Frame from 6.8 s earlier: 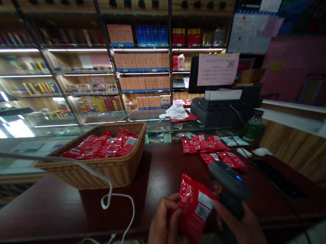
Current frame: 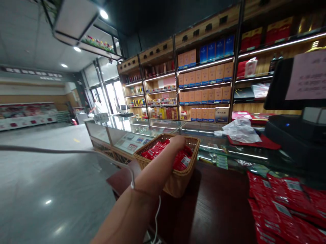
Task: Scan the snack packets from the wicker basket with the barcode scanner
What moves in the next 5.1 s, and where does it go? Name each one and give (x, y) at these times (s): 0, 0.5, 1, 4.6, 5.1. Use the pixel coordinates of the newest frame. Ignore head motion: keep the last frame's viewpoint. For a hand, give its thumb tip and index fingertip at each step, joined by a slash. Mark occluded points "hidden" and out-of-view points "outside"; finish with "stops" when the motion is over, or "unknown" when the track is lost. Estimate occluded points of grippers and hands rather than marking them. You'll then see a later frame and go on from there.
red snack packet: (187, 151) (220, 153) (244, 200) hidden hidden
left hand: (189, 141)/(184, 141) (200, 142)/(201, 146) (225, 202)/(233, 202) (160, 148)/(158, 151) (158, 143)/(158, 145)

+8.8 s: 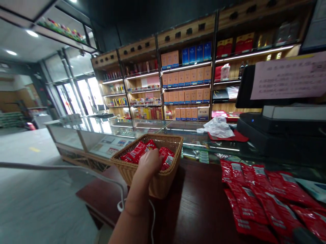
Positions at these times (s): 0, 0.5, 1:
red snack packet: (162, 155) (170, 159) outside
left hand: (162, 156)/(159, 157) (164, 162)/(165, 163) outside

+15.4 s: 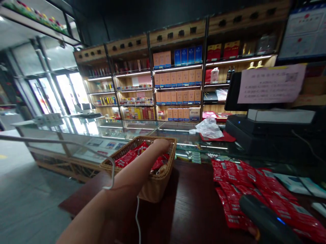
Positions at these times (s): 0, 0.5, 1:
red snack packet: hidden (165, 136) (221, 189)
left hand: (173, 150)/(173, 146) (164, 135)/(162, 135) (200, 193)/(208, 186)

